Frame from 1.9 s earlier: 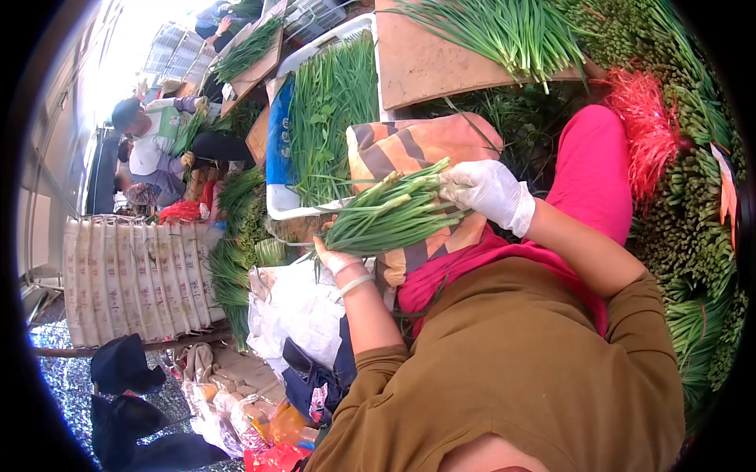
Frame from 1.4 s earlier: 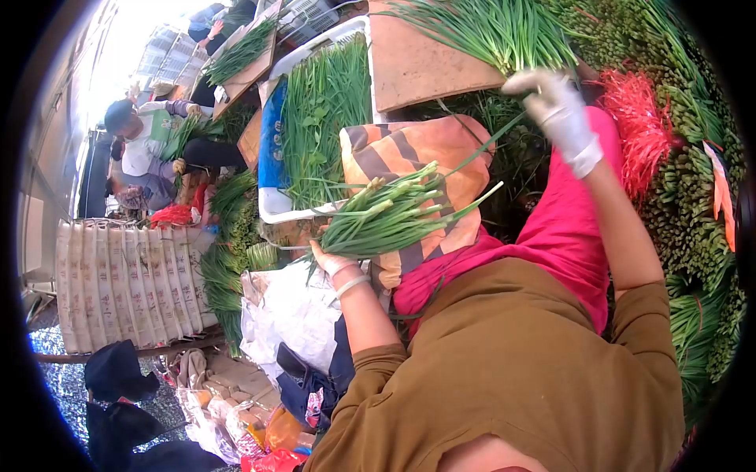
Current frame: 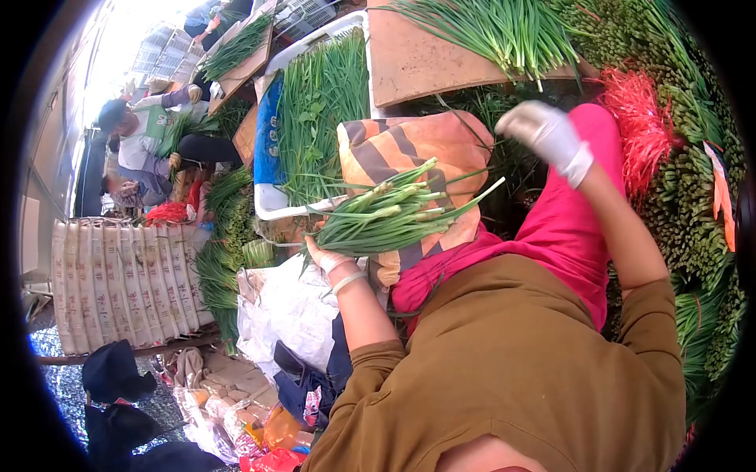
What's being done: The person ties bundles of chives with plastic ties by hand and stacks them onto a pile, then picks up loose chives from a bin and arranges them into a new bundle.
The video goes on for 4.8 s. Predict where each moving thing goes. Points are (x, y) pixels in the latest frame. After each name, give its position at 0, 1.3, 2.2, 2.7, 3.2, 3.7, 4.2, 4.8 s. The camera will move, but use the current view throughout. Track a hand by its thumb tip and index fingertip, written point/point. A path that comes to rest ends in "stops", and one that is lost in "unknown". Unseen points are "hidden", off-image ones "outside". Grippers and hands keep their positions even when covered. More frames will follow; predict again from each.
small bunch of chives: (376, 217) (372, 223) (370, 225) (369, 226) (367, 226) (365, 226) (360, 225) (440, 70)
left hand: (305, 237)/(319, 221) (297, 244)/(311, 223) (298, 247)/(312, 232) (294, 247)/(307, 231) (282, 246)/(296, 234) (289, 249)/(299, 237) (268, 248)/(282, 237) (290, 91)/(300, 22)
right hand: (513, 127)/(507, 125) (589, 54)/(584, 29) (528, 19)/(537, 29) (519, 162)/(524, 161) (474, 182)/(471, 172) (456, 176)/(444, 144) (498, 130)/(487, 98) (411, 99)/(407, 61)

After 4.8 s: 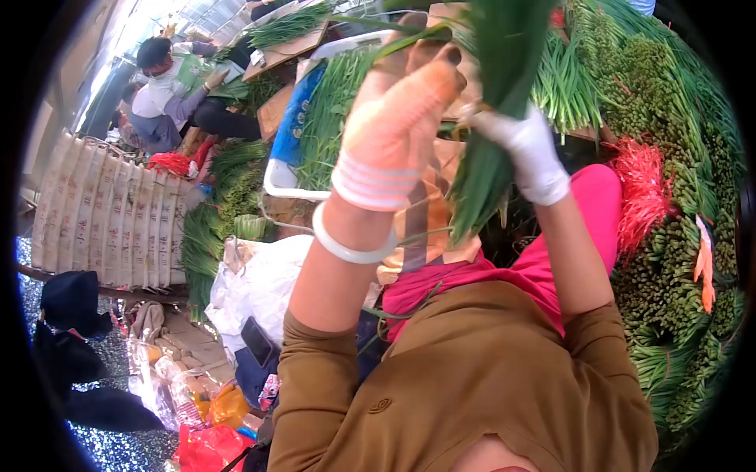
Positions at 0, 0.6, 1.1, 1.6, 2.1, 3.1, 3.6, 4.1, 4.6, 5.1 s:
small bunch of chives: (502, 100) (566, 161) (574, 157) (589, 161) (618, 160) (485, 118) (484, 110) (478, 118) (475, 123) (459, 117)
left hand: (423, 68)/(434, 22) (527, 172)/(520, 155) (524, 171)/(517, 140) (520, 223)/(514, 212) (453, 230)/(455, 210) (469, 150)/(481, 152) (484, 163)/(483, 148) (481, 157)/(481, 152) (490, 169)/(488, 157) (476, 162)/(484, 157)
right hand: (475, 115)/(475, 85) (589, 131)/(559, 106) (592, 135)/(561, 114) (618, 125)/(594, 102) (658, 120)/(637, 88) (520, 155)/(512, 154) (520, 158)/(516, 145) (507, 171)/(508, 163) (505, 166)/(506, 163) (552, 69)/(538, 68)

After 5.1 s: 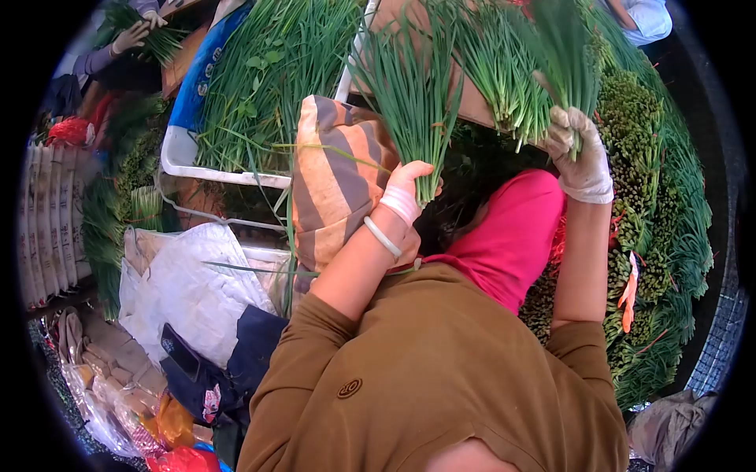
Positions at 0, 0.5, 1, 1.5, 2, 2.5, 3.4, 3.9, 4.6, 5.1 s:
small bunch of chives: (416, 106) (421, 100) (424, 103) (422, 105) (424, 99) (480, 34) hidden hidden hidden hidden
large bundle of chives: (502, 73) (502, 73) (502, 73) (502, 73) (502, 73) (502, 73) (510, 66) (507, 58) (474, 52) (491, 49)
left hand: (427, 165)/(434, 157) (432, 160)/(444, 154) (431, 165)/(440, 163) (432, 167)/(437, 162) (432, 167)/(436, 165) (485, 99)/(488, 101) (471, 78)/(455, 73) (496, 63)/(470, 57) (454, 45)/(430, 45) (491, 89)/(488, 42)
right hand: (572, 115)/(549, 99) (446, 153)/(436, 157) (490, 128)/(487, 117) (482, 69)/(478, 70) (474, 159)/(464, 155) (502, 68)/(498, 75) (576, 107)/(574, 107) (537, 81)/(530, 97) (531, 133)/(534, 140) (512, 137)/(504, 155)

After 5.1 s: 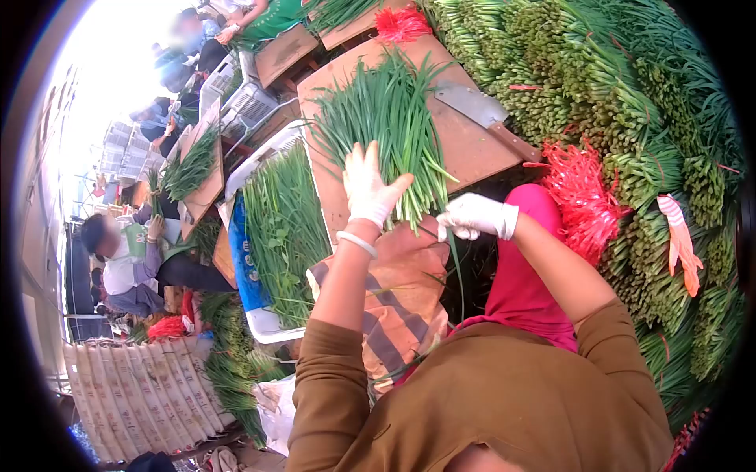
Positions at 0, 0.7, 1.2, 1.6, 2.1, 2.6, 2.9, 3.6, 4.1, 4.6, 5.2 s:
red plastic tie: hidden hidden hidden hidden hidden hidden hidden hidden (553, 191) (482, 279) (429, 300)
left hand: (406, 179)/(372, 144) (405, 174)/(382, 147) (417, 179)/(385, 144) (411, 172)/(383, 147) (413, 172)/(386, 145) (397, 207)/(404, 209) (478, 227)/(484, 217) (540, 171)/(538, 156) (553, 193)/(543, 191) (466, 311)/(460, 310) (422, 312)/(426, 290)
right hand: (438, 218)/(444, 236) (451, 176)/(461, 173) (421, 186)/(428, 194) (395, 148)/(410, 160) (433, 240)/(437, 237) (474, 299)/(467, 288) (534, 295)/(526, 280) (566, 306)/(556, 300) (555, 296)/(546, 288) (509, 315)/(501, 303) (449, 303)/(447, 306)

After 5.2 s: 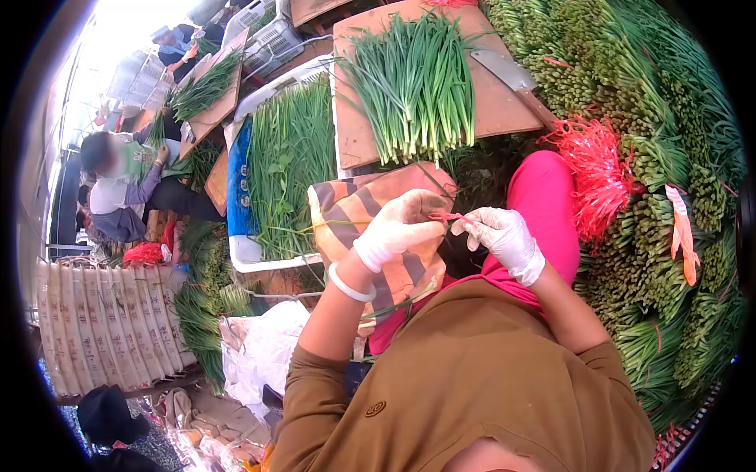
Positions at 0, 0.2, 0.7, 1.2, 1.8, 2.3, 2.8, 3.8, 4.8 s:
red plastic tie: (446, 217) (449, 224) (451, 223) (454, 227) (443, 230) hidden hidden (444, 193) (416, 102)
left hand: (440, 225)/(445, 206) (436, 221)/(438, 216) (444, 224)/(444, 206) (455, 236)/(451, 212) (429, 228)/(427, 215) (446, 193)/(454, 179) (455, 179)/(458, 163) (437, 194)/(436, 187) (388, 109)/(381, 104)
right hand: (466, 225)/(461, 230) (459, 235)/(453, 233) (461, 229)/(452, 236) (460, 222)/(457, 225) (446, 130)/(436, 113) (441, 123)/(436, 115) (435, 118)/(433, 114) (445, 189)/(435, 158) (454, 100)/(459, 106)

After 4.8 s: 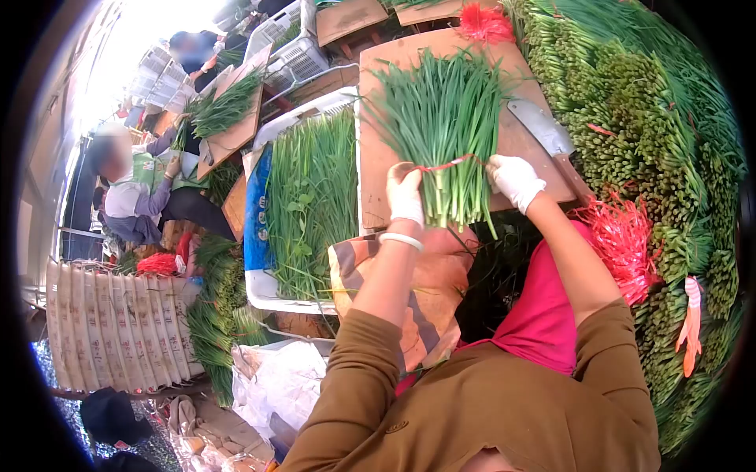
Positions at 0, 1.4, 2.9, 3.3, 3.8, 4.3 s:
red plastic tie: (446, 165) (481, 325) hidden hidden hidden hidden
left hand: (416, 171)/(409, 164) (474, 311)/(489, 293) (402, 218)/(395, 216) (405, 197)/(399, 192) (393, 197)/(386, 186) (426, 169)/(415, 156)
right hand: (488, 168)/(492, 172) (508, 202)/(513, 202) (522, 186)/(528, 182) (526, 183)/(527, 186) (519, 172)/(525, 177) (481, 163)/(484, 160)

